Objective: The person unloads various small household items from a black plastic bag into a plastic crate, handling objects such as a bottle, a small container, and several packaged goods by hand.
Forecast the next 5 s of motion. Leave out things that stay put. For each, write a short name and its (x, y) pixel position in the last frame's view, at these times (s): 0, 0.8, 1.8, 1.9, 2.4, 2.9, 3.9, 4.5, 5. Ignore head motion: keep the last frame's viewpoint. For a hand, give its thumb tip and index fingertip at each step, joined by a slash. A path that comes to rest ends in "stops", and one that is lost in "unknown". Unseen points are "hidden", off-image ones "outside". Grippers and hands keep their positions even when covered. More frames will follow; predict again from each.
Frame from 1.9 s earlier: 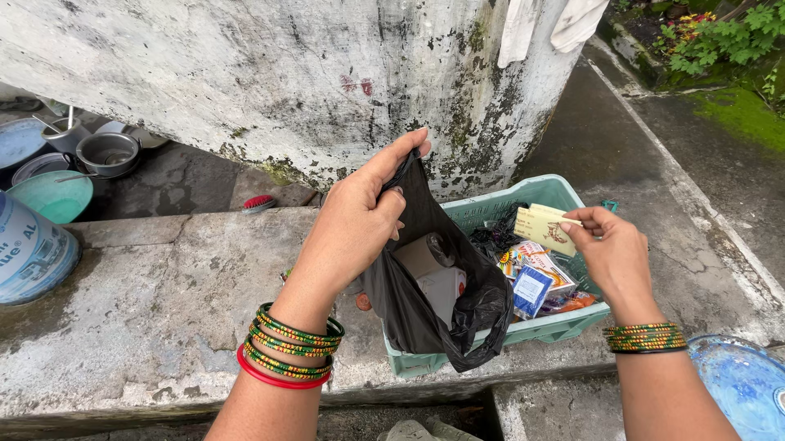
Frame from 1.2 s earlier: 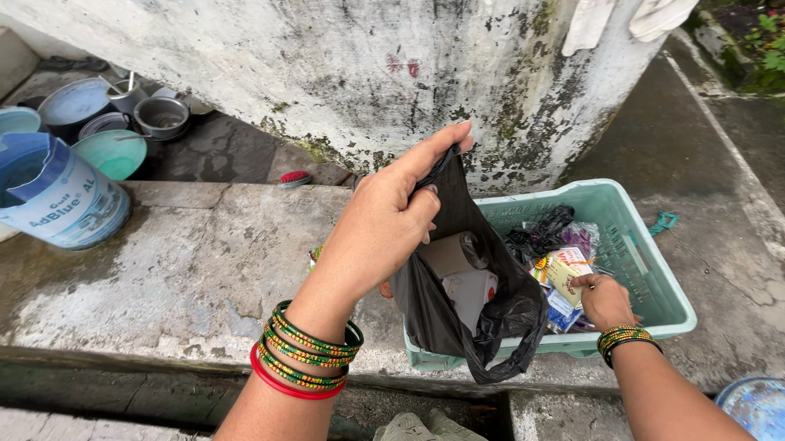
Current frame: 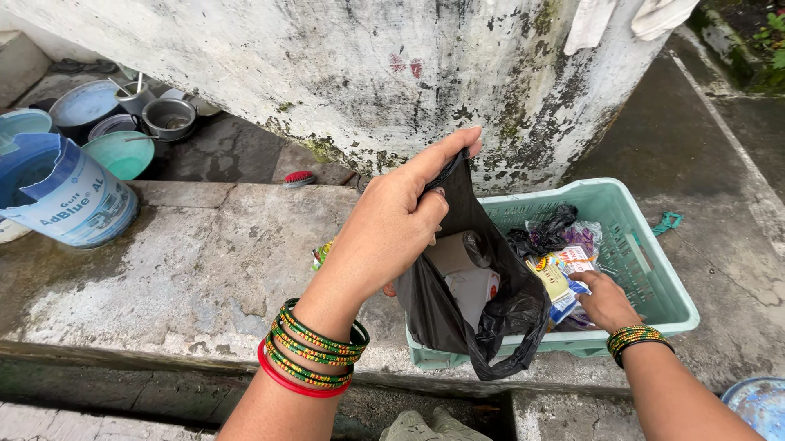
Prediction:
black plastic bag: (469, 279) (445, 294) (418, 293) (415, 293) (417, 290) (424, 282) (408, 276) (392, 268) (394, 279)
cardboard tube: (455, 252) (437, 269) (418, 267) (418, 266) (427, 266) (431, 264) (417, 257) hidden hidden
white container with red mark: (473, 294) (451, 311) (431, 322) (426, 323) (456, 292) (452, 290) (440, 277) (419, 261) (432, 280)
left hand: (426, 211)/(467, 138) (416, 222)/(462, 148) (402, 221)/(444, 150) (404, 218)/(445, 142) (409, 221)/(450, 147) (410, 218)/(451, 143) (392, 212)/(436, 135) (374, 213)/(414, 139) (386, 220)/(431, 140)
right hand: (580, 297)/(572, 277) (577, 253)/(579, 243) (460, 291)/(452, 287) (455, 293)/(448, 287) (468, 305)/(456, 297) (457, 307)/(451, 303) (453, 305)/(443, 295) (447, 290)/(427, 272) (448, 286)/(443, 282)

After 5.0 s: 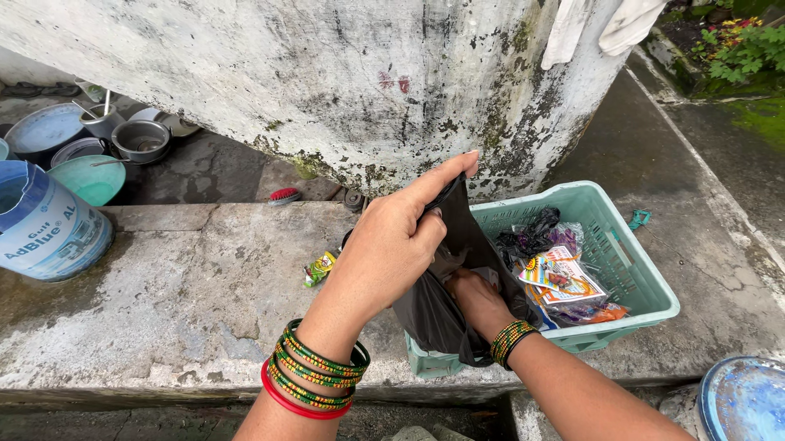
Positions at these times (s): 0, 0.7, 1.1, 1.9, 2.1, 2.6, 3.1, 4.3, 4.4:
black plastic bag: (446, 279) (450, 280) (448, 286) (469, 288) (472, 288) (477, 286) (483, 278) (501, 276) (500, 277)
small white stick with dark cap: hidden hidden hidden (499, 231) (527, 226) (553, 245) (566, 294) hidden hidden
white container with red mark: (485, 277) hidden hidden (488, 299) (489, 300) (494, 296) (498, 287) (515, 286) (511, 288)
left hand: (434, 224)/(475, 146) (430, 227)/(465, 156) (435, 217)/(468, 142) (446, 217)/(481, 146) (448, 219)/(482, 145) (452, 215)/(486, 145) (453, 212)/(484, 142) (462, 215)/(491, 141) (459, 217)/(488, 147)
right hand: (458, 291)/(451, 287) (460, 297)/(446, 279) (457, 285)/(447, 263) (527, 248)/(526, 232) (554, 243)/(555, 230) (576, 258)/(578, 250) (584, 305)/(580, 301) (556, 299)/(551, 287) (556, 294)/(551, 282)

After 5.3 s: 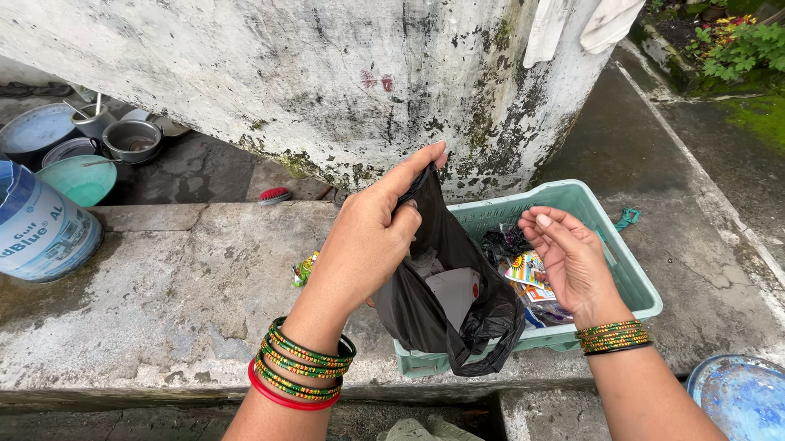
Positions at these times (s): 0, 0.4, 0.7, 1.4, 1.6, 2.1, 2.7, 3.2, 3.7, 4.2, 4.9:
black plastic bag: (442, 282) (433, 286) (424, 282) (418, 277) (409, 274) (407, 273) (402, 272) (407, 280) (424, 283) (425, 286) (432, 282)
turquoise ribbed plastic piece: hidden hidden hidden (413, 292) (413, 292) (413, 293) (411, 289) (427, 276) (504, 232) (553, 251) (547, 270)
white container with red mark: (455, 293) (448, 296) (434, 294) (439, 279) (436, 278) (434, 276) (430, 277) (429, 304) (438, 294) (439, 295) (446, 293)
left hand: (408, 215)/(436, 142) (405, 217)/(436, 140) (398, 219)/(427, 141) (381, 226)/(405, 152) (371, 230)/(395, 155) (370, 228)/(394, 157) (366, 227)/(391, 154) (374, 225)/(400, 155) (390, 214)/(418, 144) (393, 215)/(421, 142) (397, 212)/(426, 144)
right hand: (544, 218)/(536, 211) (456, 276)/(443, 262) (438, 322)/(439, 265) (432, 314)/(417, 303) (425, 317)/(413, 307) (431, 318)/(417, 304) (426, 314)/(422, 310) (442, 283)/(442, 270) (532, 244)/(532, 224) (574, 260)/(578, 247) (561, 278)/(565, 266)

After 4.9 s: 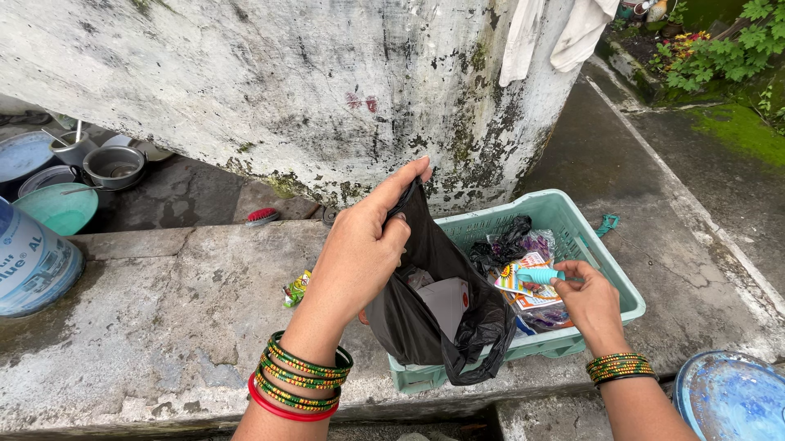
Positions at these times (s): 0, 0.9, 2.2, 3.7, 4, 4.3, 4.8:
black plastic bag: (433, 292) (446, 279) (451, 281) (414, 314) (412, 314) stops
turquoise ribbed plastic piece: (540, 276) (528, 303) hidden hidden hidden hidden hidden
white container with red mark: (446, 301) (458, 291) (462, 293) (430, 308) (431, 305) (427, 305) (434, 299)
left hand: (397, 226)/(421, 159) (400, 218)/(424, 149) (407, 225)/(426, 159) (385, 252)/(409, 183) (382, 255)/(409, 186) (379, 252)/(403, 183) (377, 252)/(403, 183)
right hand: (553, 283)/(556, 271) (536, 304)/(540, 293) (528, 312)/(524, 297) (440, 327)/(441, 297) (444, 338)/(433, 314) (438, 338)/(426, 313) (432, 321)/(435, 307)

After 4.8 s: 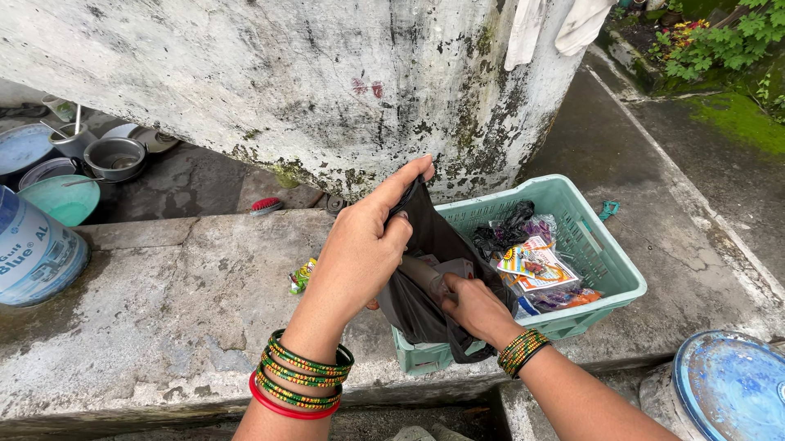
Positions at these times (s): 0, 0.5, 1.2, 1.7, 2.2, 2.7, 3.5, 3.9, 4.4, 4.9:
right hand: (442, 301)/(444, 288) (442, 297)/(441, 271) (459, 287)/(453, 272) (444, 293)/(449, 285) (454, 283)/(456, 274) (450, 286)/(452, 275) (455, 286)/(456, 277) (459, 288)/(462, 281) (457, 295)/(458, 286) (458, 297)/(442, 276)

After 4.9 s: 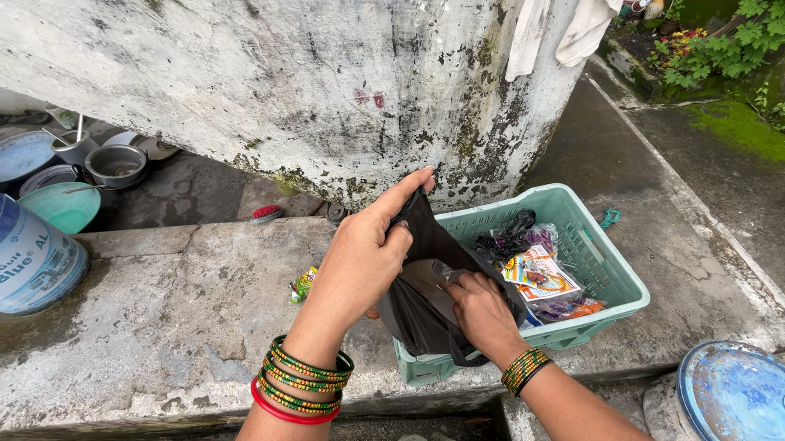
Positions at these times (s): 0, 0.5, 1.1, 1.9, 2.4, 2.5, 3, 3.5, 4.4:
black plastic bag: (432, 287) (429, 286) (425, 285) (424, 299) (423, 311) (423, 310) (423, 310) (424, 311) (433, 308)
cardboard tube: (427, 278) (429, 283) (428, 282) (439, 261) (456, 248) (458, 247) (453, 248) (446, 248) (464, 266)
clear plastic wrap: hidden hidden hidden hidden (415, 224) (415, 219) (411, 221) (407, 217) (399, 237)
left hand: (400, 234)/(426, 168) (401, 233)/(428, 168) (394, 236)/(420, 174) (398, 232)/(432, 186) (417, 243)/(405, 238) (420, 244)/(409, 236) (403, 244)/(401, 239) (399, 241)/(392, 238) (380, 212)/(368, 209)
right hand: (461, 306)/(445, 284) (446, 304)/(447, 298) (453, 293)/(451, 275) (468, 266)/(459, 262) (494, 264)/(484, 250) (494, 263)/(485, 247) (485, 264)/(476, 250) (478, 264)/(469, 256) (497, 279)/(519, 282)

